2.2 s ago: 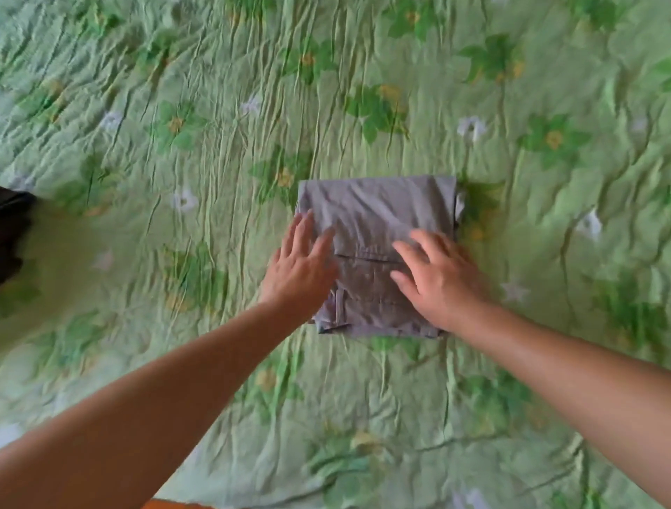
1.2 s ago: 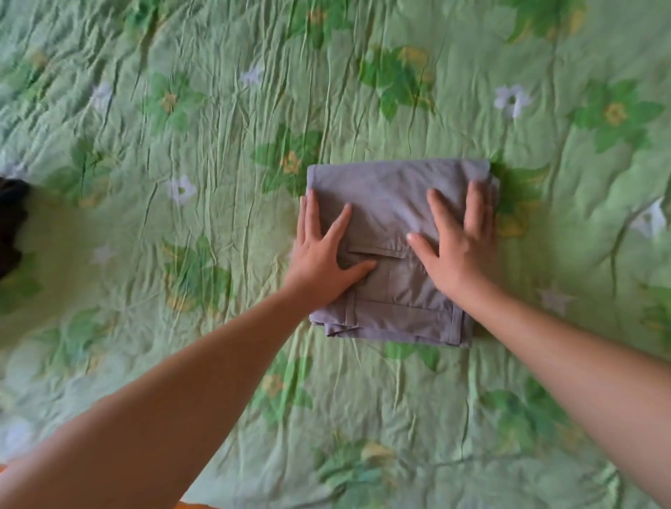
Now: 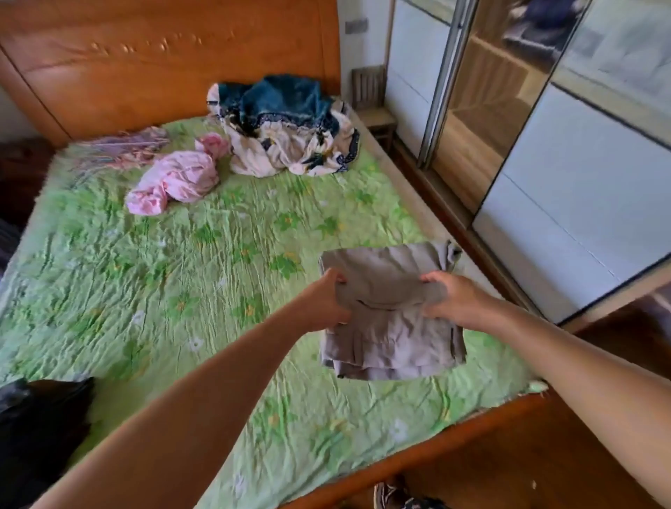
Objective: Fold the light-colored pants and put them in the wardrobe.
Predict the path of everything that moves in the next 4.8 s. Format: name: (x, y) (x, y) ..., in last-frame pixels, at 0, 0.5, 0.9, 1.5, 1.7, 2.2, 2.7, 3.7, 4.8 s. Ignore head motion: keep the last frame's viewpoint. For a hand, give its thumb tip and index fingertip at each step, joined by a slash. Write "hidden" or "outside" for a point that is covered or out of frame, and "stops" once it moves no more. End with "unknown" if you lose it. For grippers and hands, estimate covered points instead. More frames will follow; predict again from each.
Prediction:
light gray-beige pants: (390, 310) outside outside outside outside outside (601, 79) outside outside
left hand: (345, 315)/(344, 281) (600, 327)/(601, 271) outside outside outside outside/(660, 121) (568, 78)/(551, 69) outside outside
right hand: (421, 312)/(417, 280) outside outside outside outside outside (621, 69)/(604, 63) outside outside

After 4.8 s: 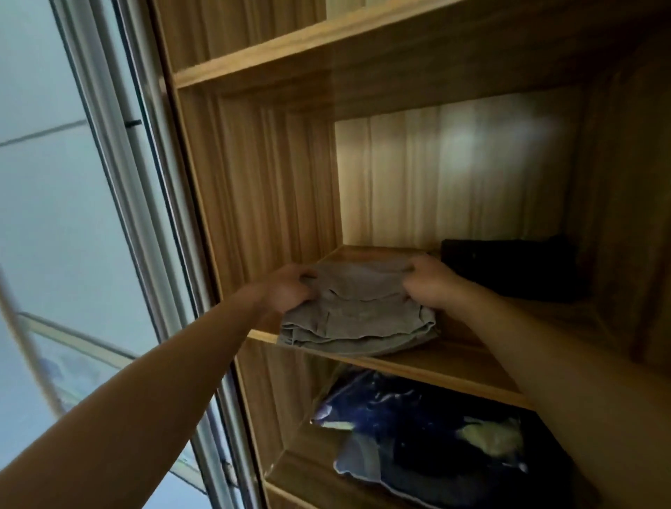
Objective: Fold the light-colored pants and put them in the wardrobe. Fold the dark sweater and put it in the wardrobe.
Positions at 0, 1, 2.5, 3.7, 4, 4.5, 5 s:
light gray-beige pants: (359, 304) (453, 234) (489, 256) (474, 255) (474, 255) (474, 255) hidden
left hand: (320, 290)/(325, 280) (407, 219)/(409, 204) (484, 275)/(472, 252) (439, 302)/(433, 300) (508, 389)/(501, 378) unknown
right hand: (403, 284)/(394, 281) (498, 222)/(482, 212) (492, 263)/(514, 257) (521, 326)/(534, 338) (605, 479)/(667, 500) unknown

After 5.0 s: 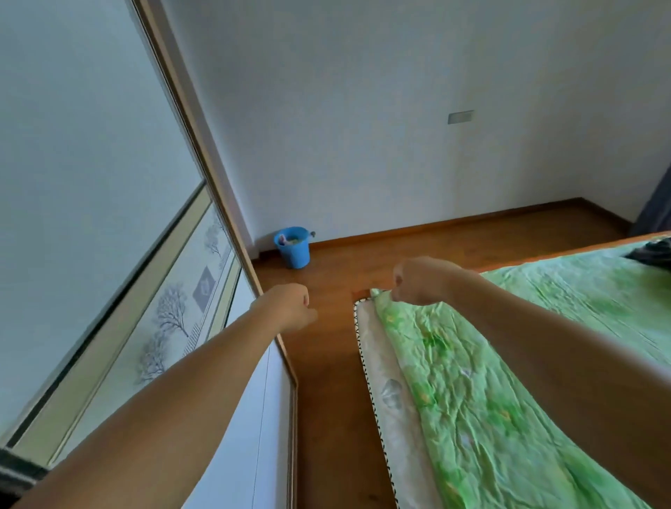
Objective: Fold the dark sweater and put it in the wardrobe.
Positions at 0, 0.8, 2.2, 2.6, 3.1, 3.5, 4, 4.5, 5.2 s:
dark knit sweater: (655, 253) (655, 253) (655, 253) (655, 253) (655, 253) (655, 253) (655, 253) (655, 253) outside
left hand: (314, 312)/(306, 308) (318, 213)/(312, 216) (372, 159)/(373, 159) (427, 156)/(430, 156) (507, 147)/(509, 147) (566, 146)/(568, 145) (637, 156)/(643, 161) outside outside
right hand: (388, 292)/(399, 287) (360, 202)/(367, 201) (393, 163)/(399, 167) (442, 163)/(449, 168) (518, 159)/(520, 164) (576, 158)/(580, 166) (635, 176)/(638, 184) outside outside

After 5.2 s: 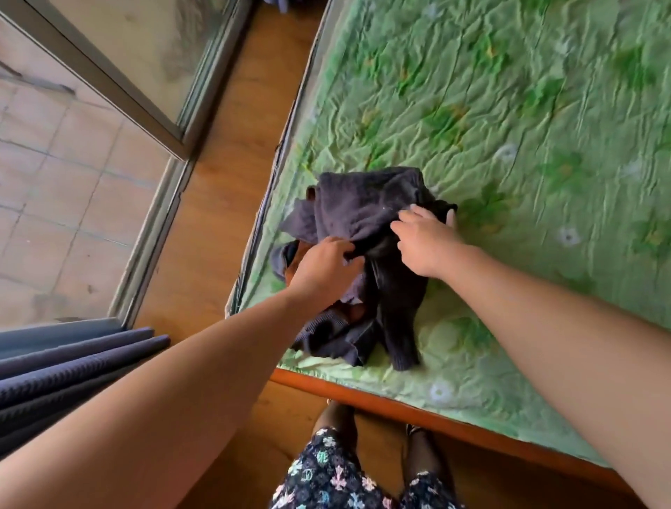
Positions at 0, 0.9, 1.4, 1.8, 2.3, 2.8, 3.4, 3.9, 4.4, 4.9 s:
dark knit sweater: (375, 226) outside hidden hidden hidden hidden outside outside (620, 269) (620, 269)

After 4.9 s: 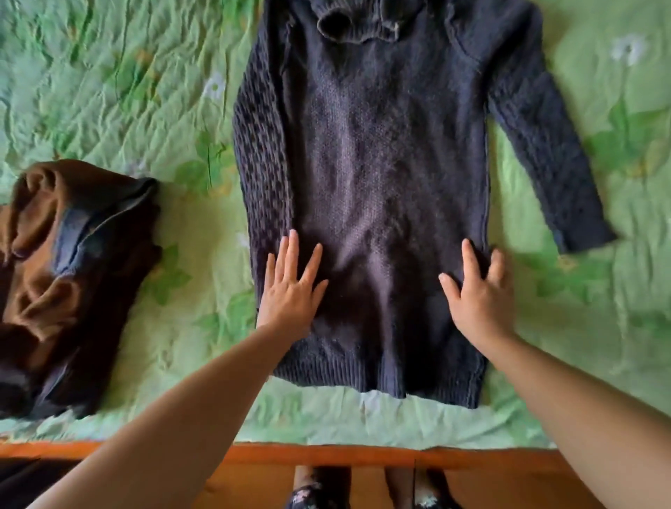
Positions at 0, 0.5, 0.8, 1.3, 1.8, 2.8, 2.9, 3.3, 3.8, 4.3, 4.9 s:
dark knit sweater: (383, 189) (383, 203) (383, 202) (380, 192) (379, 192) (387, 202) (390, 197) (386, 181) (384, 188) (384, 188) (381, 210)
left hand: (323, 283)/(315, 247) (272, 353)/(258, 333) (262, 322)/(241, 302) (268, 268)/(258, 268) (277, 299)/(279, 285) (271, 114)/(264, 97) (279, 111)/(275, 98) (242, 106)/(250, 121) (280, 131)/(262, 103) (316, 166)/(303, 127) (492, 229)/(498, 213)
right hand: (444, 278)/(469, 248) (488, 353)/(504, 335) (473, 330)/(489, 311) (290, 266)/(297, 274) (306, 294)/(306, 306) (294, 68)/(320, 66) (289, 57)/(314, 62) (295, 37)/(301, 39) (278, 74)/(273, 41) (364, 136)/(368, 106) (589, 215)/(588, 224)

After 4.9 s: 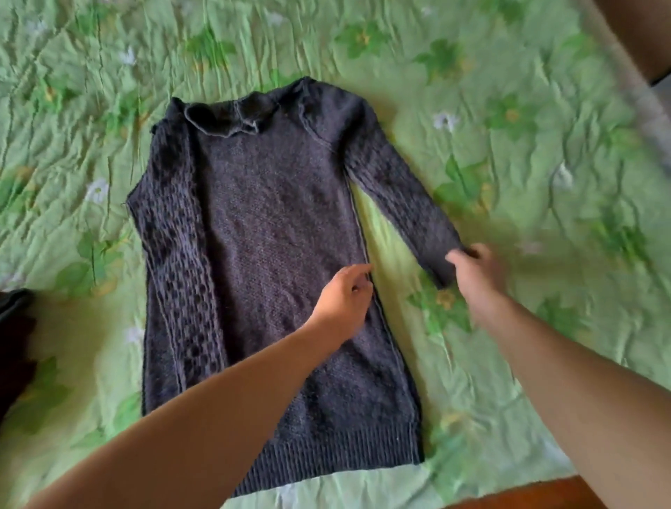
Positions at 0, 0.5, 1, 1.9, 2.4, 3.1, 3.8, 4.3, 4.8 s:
dark knit sweater: (278, 278) (269, 274) (263, 284) (259, 272) (258, 265) (268, 273) (268, 273) (268, 273) (262, 271)
left hand: (366, 281)/(372, 265) (323, 269)/(331, 267) (291, 370)/(285, 369) (274, 123)/(254, 84) (262, 108)/(260, 83) (203, 175)/(186, 148) (246, 353)/(215, 316) (226, 508)/(227, 429) (183, 468)/(202, 436)
right hand: (445, 254)/(450, 261) (359, 285)/(357, 287) (315, 366)/(318, 360) (313, 160)/(301, 169) (339, 159)/(355, 151) (266, 170)/(285, 138) (281, 359)/(284, 310) (345, 474)/(310, 408) (340, 413)/(333, 397)

